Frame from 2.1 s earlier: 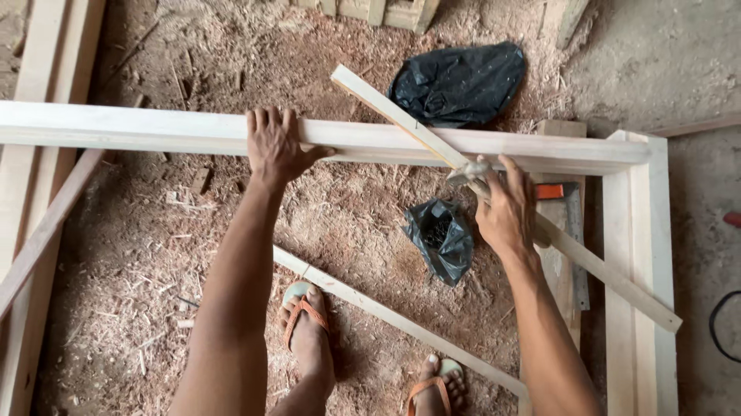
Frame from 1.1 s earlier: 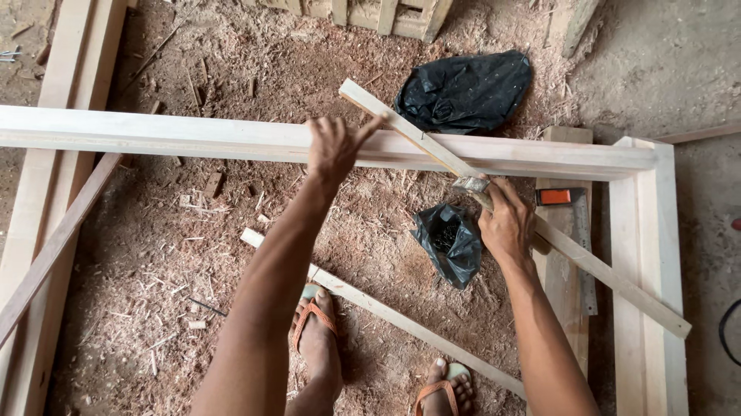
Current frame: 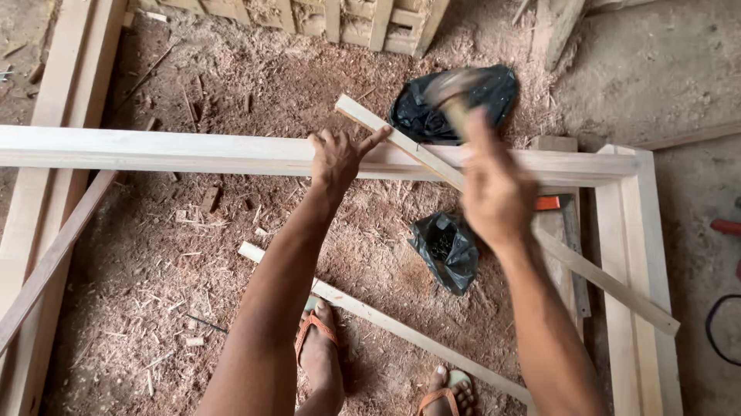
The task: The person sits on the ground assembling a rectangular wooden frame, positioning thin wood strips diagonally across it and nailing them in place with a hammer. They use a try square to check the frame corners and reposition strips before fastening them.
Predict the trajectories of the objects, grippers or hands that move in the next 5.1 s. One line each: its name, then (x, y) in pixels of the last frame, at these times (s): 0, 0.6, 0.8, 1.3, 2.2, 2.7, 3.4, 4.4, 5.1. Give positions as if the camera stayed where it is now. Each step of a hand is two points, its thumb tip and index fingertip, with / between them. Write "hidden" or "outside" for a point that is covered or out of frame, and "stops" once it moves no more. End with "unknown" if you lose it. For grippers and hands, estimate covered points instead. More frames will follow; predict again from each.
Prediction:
hammer with wooden handle: (470, 129) (441, 158) (442, 173) (430, 176) (373, 357) (392, 362) outside outside outside
thin wooden strip: (387, 322) (387, 322) (387, 322) (387, 322) (374, 348) (397, 347) outside outside outside
left hand: (351, 153)/(386, 127) (349, 156)/(386, 125) (347, 160)/(383, 125) (339, 169)/(375, 126) (462, 225)/(429, 231) (463, 224)/(430, 229) (511, 236)/(499, 226) (513, 233)/(496, 223) (470, 193)/(460, 175)
right hand: (471, 154)/(480, 122) (449, 178)/(444, 147) (447, 182)/(448, 153) (431, 196)/(437, 169) (366, 355)/(371, 358) (393, 373)/(393, 376) outside outside outside

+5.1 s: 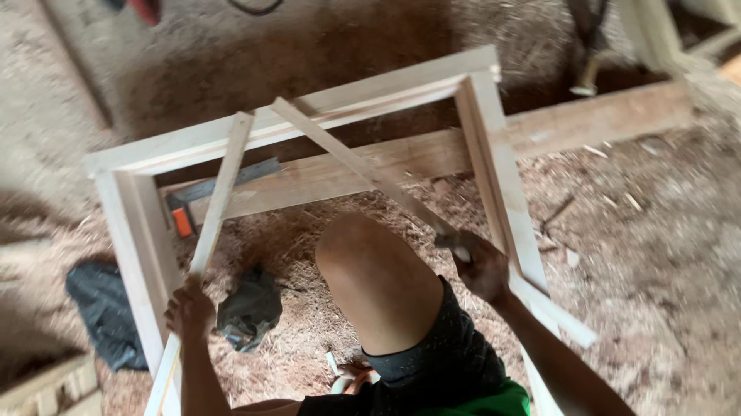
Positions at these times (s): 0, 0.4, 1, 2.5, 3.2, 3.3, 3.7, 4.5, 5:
hammer with wooden handle: (464, 257) (469, 267) (478, 267) (507, 244) (489, 243) (490, 256) (571, 310) hidden hidden
thin wooden strip: (438, 224) (427, 229) (425, 215) (474, 221) (458, 209) (449, 204) (449, 207) (459, 207) (464, 211)
left hand: (195, 275)/(185, 278) (193, 286)/(183, 284) (260, 314)/(257, 318) (309, 198)/(307, 185) (310, 144)/(318, 146) (305, 128)/(308, 127) (295, 95)/(293, 77) (312, 93)/(314, 74) (311, 96)/(314, 77)
right hand: (455, 247)/(448, 245) (452, 264)/(454, 256) (459, 264)/(463, 259) (487, 248)/(492, 246) (478, 240)/(490, 235) (483, 250)/(494, 242) (556, 296)/(574, 288) (563, 320)/(571, 321) (572, 306)/(579, 305)

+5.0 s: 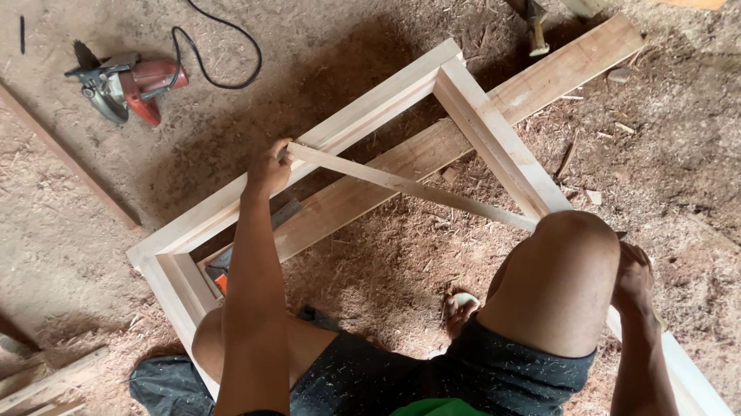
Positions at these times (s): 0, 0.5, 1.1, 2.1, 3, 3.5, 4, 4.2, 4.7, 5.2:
hammer with wooden handle: hidden (689, 245) (410, 196) (390, 212) (409, 267) (389, 229) (327, 157) (323, 156) (330, 161) (372, 204)
left hand: (293, 148)/(291, 133) (294, 149)/(295, 134) (274, 149)/(267, 136) (358, 182)/(351, 163) (287, 140)/(285, 138) (295, 150)/(292, 145) (300, 159)/(298, 152) (301, 162)/(299, 154) (304, 160)/(301, 152) (304, 157)/(291, 134)
right hand: (598, 253)/(605, 251) (648, 222)/(644, 229) (381, 175)/(393, 176) (369, 199)/(367, 203) (393, 263)/(396, 269) (388, 237)/(392, 236) (339, 178)/(337, 146) (336, 176)/(333, 145) (340, 176)/(335, 150) (376, 218)/(379, 198)

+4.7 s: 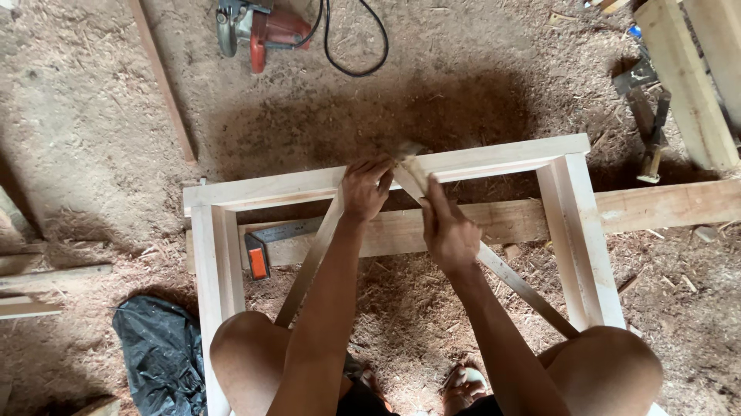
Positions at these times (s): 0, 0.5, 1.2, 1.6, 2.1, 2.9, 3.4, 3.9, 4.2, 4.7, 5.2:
hammer with wooden handle: (423, 185) (436, 240) (454, 222) (454, 192) (419, 191) (422, 181) (444, 208) (427, 203) (418, 201) (416, 201) (409, 196)
thin wooden strip: (527, 292) (534, 295) (527, 287) (529, 290) (531, 293) (469, 252) stops
left hand: (391, 169)/(392, 160) (392, 166)/(393, 140) (391, 168)/(394, 143) (391, 170)/(393, 142) (380, 180)/(391, 145) (364, 163)/(375, 124) (367, 159)/(379, 127) (307, 344)/(306, 343) (307, 347)/(299, 343) (308, 338)/(297, 329) (309, 284)/(304, 283)
right hand: (427, 203)/(433, 176) (436, 256)/(443, 236) (458, 238)/(464, 217) (444, 207)/(459, 178) (424, 205)/(430, 179) (428, 210)/(433, 180) (455, 230)/(456, 197) (434, 228)/(436, 191) (428, 228)/(428, 193) (427, 225)/(428, 193) (420, 220)/(423, 193)

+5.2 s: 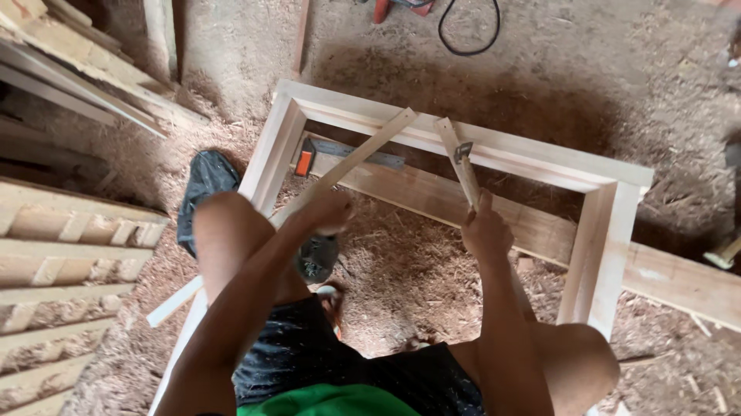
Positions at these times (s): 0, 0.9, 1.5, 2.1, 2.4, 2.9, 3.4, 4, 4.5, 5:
hammer with wooden handle: (471, 185) (589, 399) outside outside outside outside outside outside outside outside
thin wooden strip: (507, 268) (552, 304) (549, 297) (554, 300) (554, 300) (554, 300) (552, 295) (541, 284) (532, 274) (535, 276)
left hand: (351, 213)/(348, 212) (522, 277)/(534, 270) (519, 294)/(538, 288) (462, 303)/(461, 304) (502, 361)/(502, 363) (590, 392)/(588, 391) (612, 409)/(617, 412) (605, 405)/(608, 407) (602, 406)/(604, 406) (609, 412)/(609, 414)
right hand: (471, 211)/(486, 189) (589, 370)/(561, 385) outside outside (601, 407)/outside (599, 413)/outside outside outside outside outside

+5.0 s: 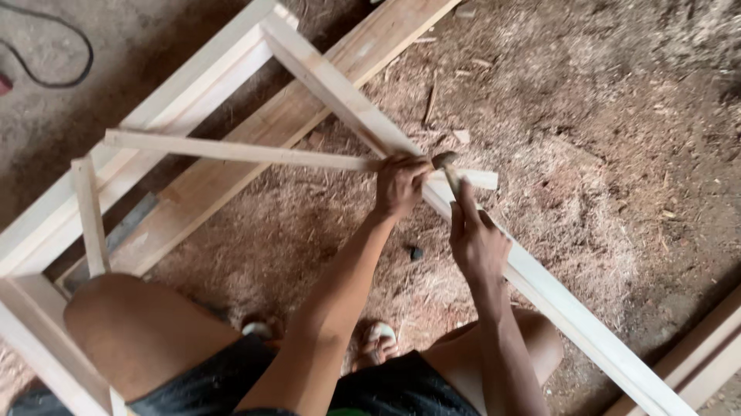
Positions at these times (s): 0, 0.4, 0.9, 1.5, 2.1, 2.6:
hammer with wooden handle: (457, 188) (435, 214) (349, 217) (318, 209) stops
try square with orange handle: (113, 239) (113, 239) (113, 239) (113, 239) (108, 270) (154, 239)
left hand: (433, 165)/(435, 166) (383, 173)/(394, 163) (124, 271)/(180, 243) (172, 373)/(195, 365) (120, 275)/(79, 301) (158, 275)/(128, 280)
right hand: (459, 207)/(468, 183) (436, 235)/(449, 235) (351, 227)/(365, 221) (328, 158)/(353, 159) (352, 169)/(376, 171) (353, 174)/(376, 167)

